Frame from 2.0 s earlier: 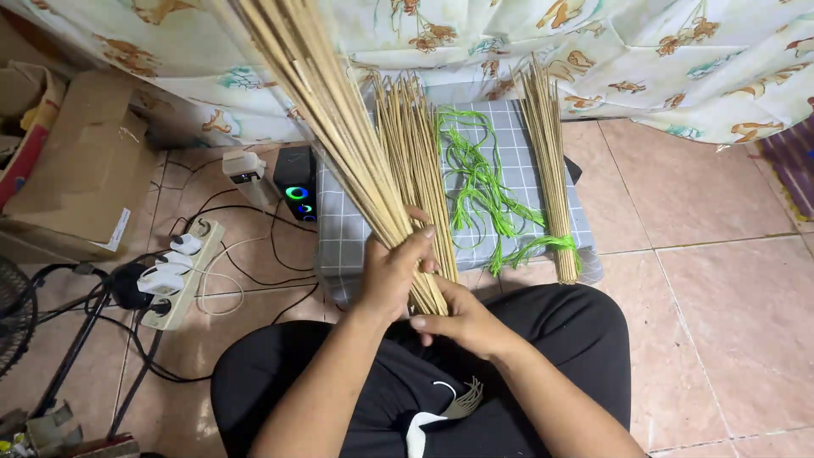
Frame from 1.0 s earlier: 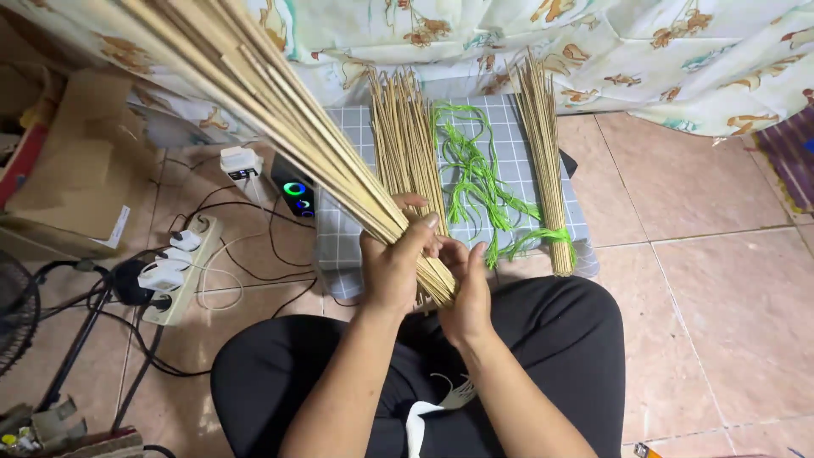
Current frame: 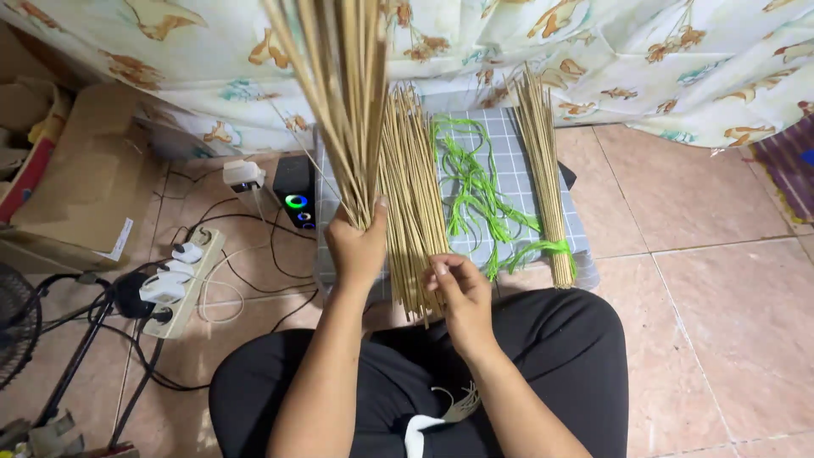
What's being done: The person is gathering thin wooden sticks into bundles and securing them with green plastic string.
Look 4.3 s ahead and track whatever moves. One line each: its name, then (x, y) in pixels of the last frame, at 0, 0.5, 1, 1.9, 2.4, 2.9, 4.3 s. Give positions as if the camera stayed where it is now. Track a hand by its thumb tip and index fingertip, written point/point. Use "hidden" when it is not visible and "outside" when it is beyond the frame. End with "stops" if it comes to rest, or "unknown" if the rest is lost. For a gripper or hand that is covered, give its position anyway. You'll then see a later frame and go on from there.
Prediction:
bundle of thin wooden sticks: (350, 108) (446, 161) (479, 186) (456, 175) (448, 173) (446, 174) (589, 126)
left hand: (379, 202)/(371, 196) (469, 286)/(472, 271) (493, 298)/(492, 288) (480, 277)/(461, 283) (476, 282)/(461, 267) (489, 274)/(461, 272) (468, 294)/(446, 286)
right hand: (438, 264)/(430, 258) (474, 263)/(460, 230) (460, 258)/(459, 256) (465, 252)/(461, 260) (462, 249)/(454, 250) (464, 250)/(454, 256) (435, 238)/(451, 217)

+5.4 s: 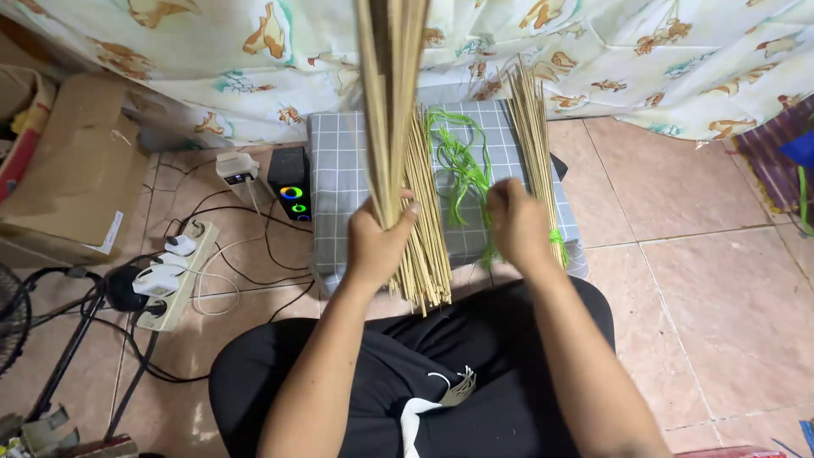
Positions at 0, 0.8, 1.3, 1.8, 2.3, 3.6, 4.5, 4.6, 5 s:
bundle of thin wooden sticks: (390, 108) (384, 99) (312, 109) (302, 96) (262, 121) (266, 263) (333, 271) (354, 259) (340, 229)
green plastic string: (487, 216) (496, 173) (575, 194) (593, 206) (419, 219) hidden (478, 193) (453, 238) (438, 235)
left hand: (414, 212)/(409, 202) (415, 184)/(416, 183) (378, 193)/(378, 183) (374, 192)/(372, 174) (393, 200)/(389, 200) (408, 293)/(407, 290) (456, 276)/(454, 243) (452, 266)/(454, 234) (415, 208)/(422, 190)
right hand: (494, 204)/(495, 202) (524, 166)/(527, 173) (699, 195)/(683, 213) (649, 163)/(665, 122) (409, 282)/(414, 243) (452, 308)/(455, 277) (582, 181)/(533, 121) (520, 206)/(518, 153) (457, 282)/(459, 218)

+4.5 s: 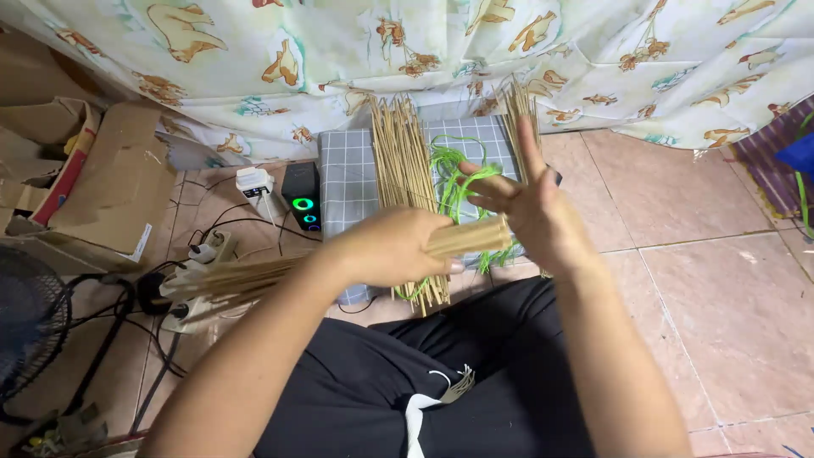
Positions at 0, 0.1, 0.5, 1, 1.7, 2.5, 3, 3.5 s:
bundle of thin wooden sticks: (337, 261) (355, 249) (343, 223) (230, 220) (259, 259) (357, 331) (369, 329) (336, 336)
green plastic string: (464, 191) (444, 233) (431, 229) (439, 221) (395, 266) (441, 299) (472, 321) (466, 351)
left hand: (446, 264)/(446, 238) (440, 254)/(444, 228) (408, 203)/(416, 189) (410, 258)/(411, 255) (366, 226)/(373, 219) (446, 347)/(446, 307) (452, 350)/(485, 327) (413, 335)/(450, 320)
right hand: (551, 176)/(513, 128) (504, 202)/(505, 158) (448, 272)/(451, 215) (486, 260)/(472, 249) (411, 358)/(417, 365) (482, 309)/(460, 308) (500, 347)/(480, 330) (490, 384)/(483, 388)

